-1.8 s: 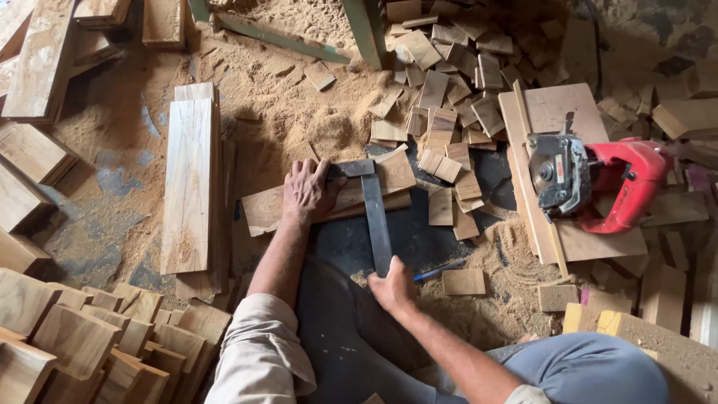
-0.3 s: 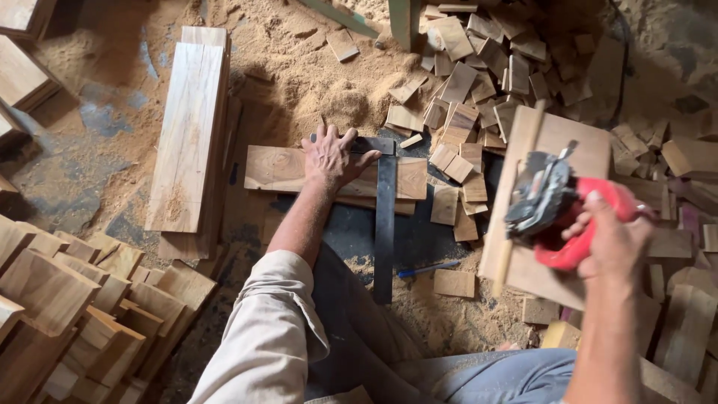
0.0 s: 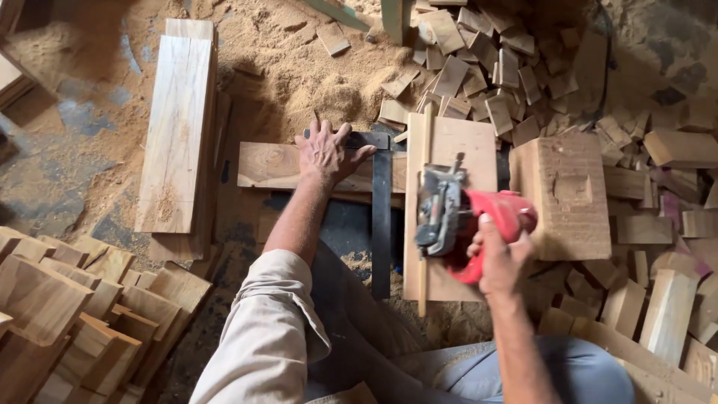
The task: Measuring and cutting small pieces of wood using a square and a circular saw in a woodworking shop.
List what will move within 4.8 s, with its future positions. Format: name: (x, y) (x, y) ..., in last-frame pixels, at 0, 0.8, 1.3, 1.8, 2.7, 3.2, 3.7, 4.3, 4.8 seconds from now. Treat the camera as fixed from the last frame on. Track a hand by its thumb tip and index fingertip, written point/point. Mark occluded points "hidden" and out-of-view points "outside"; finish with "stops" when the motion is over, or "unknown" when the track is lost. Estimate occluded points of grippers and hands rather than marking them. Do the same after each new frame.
red circular saw with wooden base plate: (466, 219) (445, 211) (445, 207) (442, 204) (442, 201) (440, 192) (437, 181) (432, 161) (431, 139)
right hand: (487, 215)/(494, 210) (460, 219)/(458, 220) (462, 215)/(459, 214) (460, 212)/(457, 213) (460, 209)/(457, 207) (460, 197)/(459, 197) (459, 180)/(457, 182) (456, 158)/(455, 159) (457, 129)/(455, 131)

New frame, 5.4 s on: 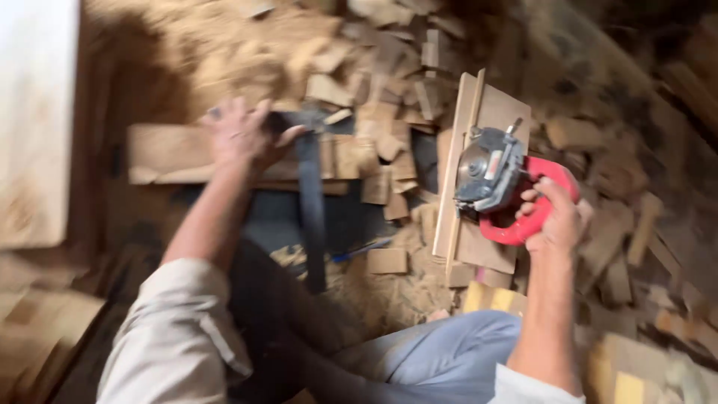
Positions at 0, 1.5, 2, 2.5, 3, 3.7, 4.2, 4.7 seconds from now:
dark metal try square: (311, 183) (334, 172) (475, 144) (469, 136) (414, 154) (321, 183) (317, 197) (314, 198)
short brown wooden plank: (236, 150) (264, 149) (254, 117) (234, 128) (247, 146) (259, 164) (256, 169) (254, 168)
left hand: (302, 132)/(267, 102) (282, 131)/(286, 98) (278, 132)/(278, 86) (225, 99)/(228, 116) (272, 165)/(251, 160) (297, 146)/(275, 105) (298, 143)/(270, 120) (300, 143)/(264, 120)
right hand: (546, 183)/(542, 177) (324, 219)/(328, 224) (421, 207)/(423, 216) (411, 207)/(411, 217) (377, 218)/(379, 225) (313, 237)/(320, 243) (504, 205)/(541, 189) (542, 181)/(543, 176)

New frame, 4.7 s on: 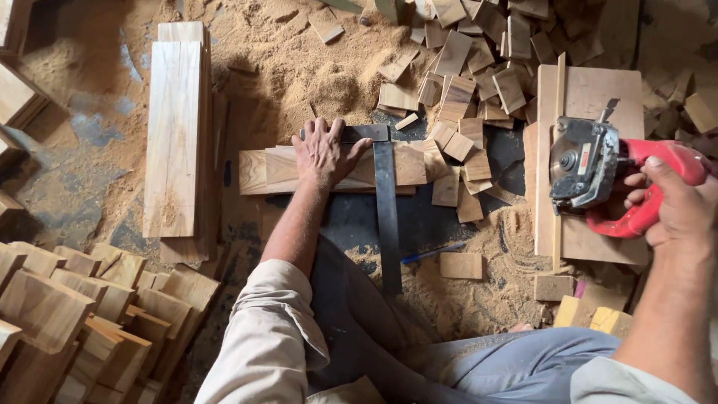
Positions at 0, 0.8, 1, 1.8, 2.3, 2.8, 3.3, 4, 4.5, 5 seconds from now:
red circular saw with wooden base plate: (611, 171) (446, 204) (442, 202) (438, 198) (438, 194) (438, 196) (439, 191) (438, 184) (435, 173) (433, 160)
right hand: (646, 165)/(649, 158) (466, 215)/(467, 212) (461, 214)/(461, 215) (461, 207)/(458, 209) (460, 203)/(459, 203) (457, 208)/(457, 206) (459, 201)/(457, 200) (458, 190)/(458, 189) (455, 178)/(453, 177) (453, 162)/(453, 157)

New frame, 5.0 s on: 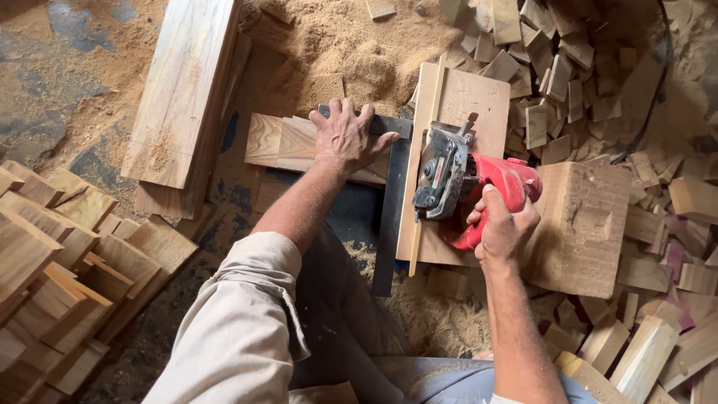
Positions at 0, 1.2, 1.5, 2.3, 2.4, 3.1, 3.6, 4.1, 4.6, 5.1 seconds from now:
red circular saw with wooden base plate: (468, 180) (604, 233) (640, 265) (630, 235) (630, 235) (630, 235) (630, 235) (630, 235) (630, 235) (621, 242)
dark metal try square: (395, 189) (394, 190) (401, 193) (403, 197) (406, 196) (412, 180) (529, 187) (479, 189) (417, 185) (400, 197)
short brown wooden plank: (339, 150) (340, 149) (352, 150) (356, 156) (354, 156) (357, 155) (351, 155) (377, 145) (364, 151) (355, 160)
left hand: (397, 138)/(366, 113) (399, 135)/(371, 101) (409, 142)/(383, 107) (407, 140)/(378, 111) (407, 140)/(378, 110) (403, 145)/(381, 111) (360, 166)/(384, 139) (367, 160)/(378, 116) (420, 139)/(405, 108) (400, 141)/(388, 115)
right hand: (489, 187)/(489, 182) (650, 247)/(652, 233) (676, 277)/(693, 261) (436, 209)/(448, 146) (436, 202)/(432, 138) (392, 228)/(396, 230) (473, 228)/(475, 229) (443, 236)/(449, 239) (397, 231)/(408, 234) (689, 259)/(696, 263)

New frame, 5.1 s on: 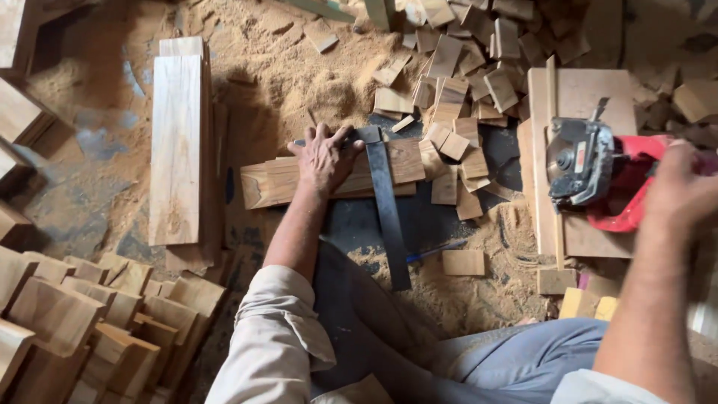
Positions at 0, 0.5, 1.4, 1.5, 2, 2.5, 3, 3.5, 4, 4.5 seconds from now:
red circular saw with wooden base plate: (606, 168) (587, 169) (446, 205) (445, 204) (446, 202) (445, 200) (444, 197) (443, 195) (479, 199) (449, 201)
left hand: (365, 145)/(350, 127) (367, 146)/(344, 134) (367, 142)/(338, 129) stops
right hand: (673, 162)/(681, 163) (616, 157)/(625, 153) (464, 210)/(463, 210) (464, 208)/(466, 208) (460, 209)/(462, 210) (460, 206)/(462, 206) (461, 203)/(461, 205) (460, 201)/(460, 203) (496, 209)/(497, 206) (464, 209)/(467, 208)

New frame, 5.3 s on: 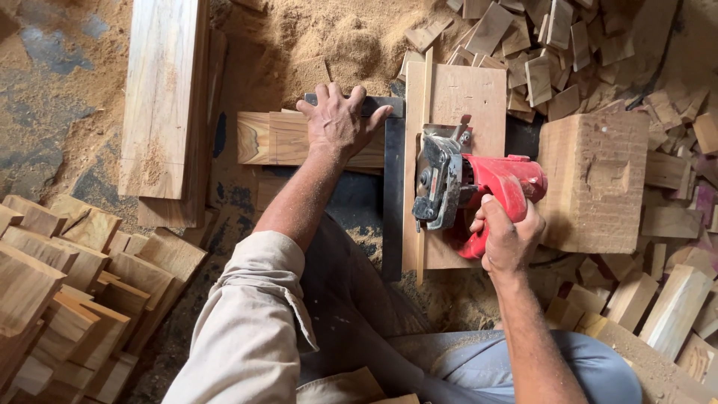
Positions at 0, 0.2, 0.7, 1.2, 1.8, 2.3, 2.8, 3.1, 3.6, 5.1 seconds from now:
red circular saw with wooden base plate: (467, 186) (466, 181) (468, 173) (468, 160) (466, 135) (465, 99) (589, 170) (634, 201) (631, 177) (610, 157)
short brown wooden plank: (334, 139) (333, 140) (331, 139) (330, 139) (328, 138) (326, 136) (324, 134) (321, 137) (334, 143) (339, 125)
left hand: (388, 110)/(356, 94) (386, 110)/(356, 96) (385, 109)/(356, 98) (385, 110)/(355, 99) (382, 108)/(354, 96) (380, 105)/(351, 93) (379, 104)/(351, 91) (383, 106)/(354, 82) (387, 109)/(356, 91) (392, 93)/(363, 77)
right hand: (489, 198)/(488, 199) (489, 192)/(487, 192) (489, 180)/(489, 175) (491, 166)/(491, 162) (489, 138)/(488, 133) (488, 89)/(489, 78) (639, 172)/(638, 157) (679, 202)/(694, 185) (679, 177)/(705, 169) (409, 154)/(430, 125)

